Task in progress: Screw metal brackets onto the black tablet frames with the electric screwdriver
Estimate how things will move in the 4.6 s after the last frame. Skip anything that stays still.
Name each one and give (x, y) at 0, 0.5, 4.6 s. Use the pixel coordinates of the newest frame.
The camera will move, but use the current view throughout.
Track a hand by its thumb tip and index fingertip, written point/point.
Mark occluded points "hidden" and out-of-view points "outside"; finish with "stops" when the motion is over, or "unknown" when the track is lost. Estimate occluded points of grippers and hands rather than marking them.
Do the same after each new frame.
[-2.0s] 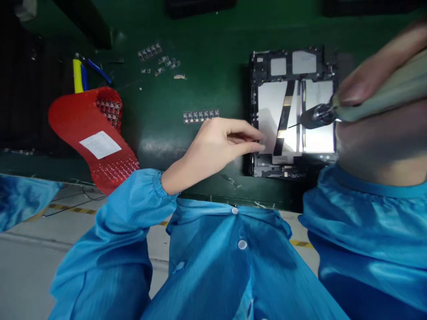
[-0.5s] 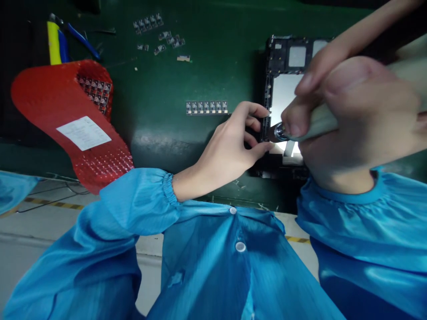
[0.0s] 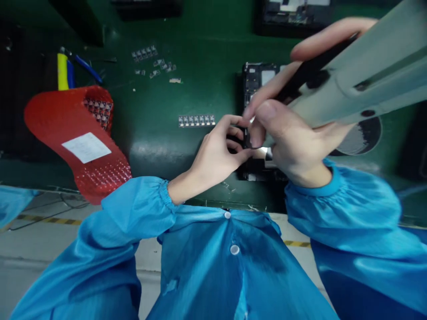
pale green electric screwdriver: (347, 84) hidden outside
black tablet frame: (274, 121) (274, 121) outside
left hand: (248, 149)/(247, 126) (257, 149)/(241, 120) outside

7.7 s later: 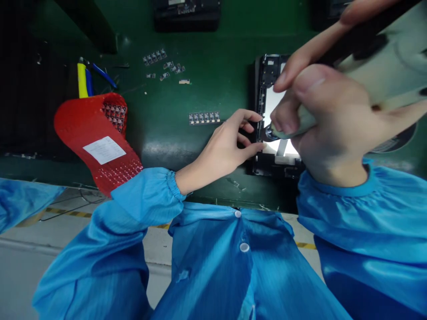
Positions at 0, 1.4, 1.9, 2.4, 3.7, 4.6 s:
pale green electric screwdriver: (364, 78) (367, 41) outside hidden (341, 115) hidden
left hand: (259, 144)/(260, 125) (259, 143)/(254, 123) (261, 143)/(254, 120) (271, 141)/(262, 120) (252, 142)/(268, 130) (276, 172)/(287, 149)
right hand: (316, 94)/(342, 30) (253, 104)/(268, 48) unknown

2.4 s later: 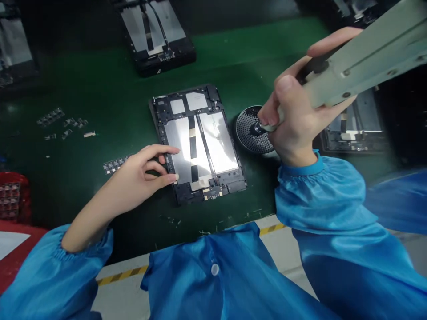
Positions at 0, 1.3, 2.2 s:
pale green electric screwdriver: (347, 71) (132, 199) (330, 81)
left hand: (181, 175)/(178, 152) (178, 173)/(182, 162) (200, 198)/(202, 175)
right hand: (280, 80)/(298, 58) (114, 191)/(100, 163) (258, 94)/(293, 37)

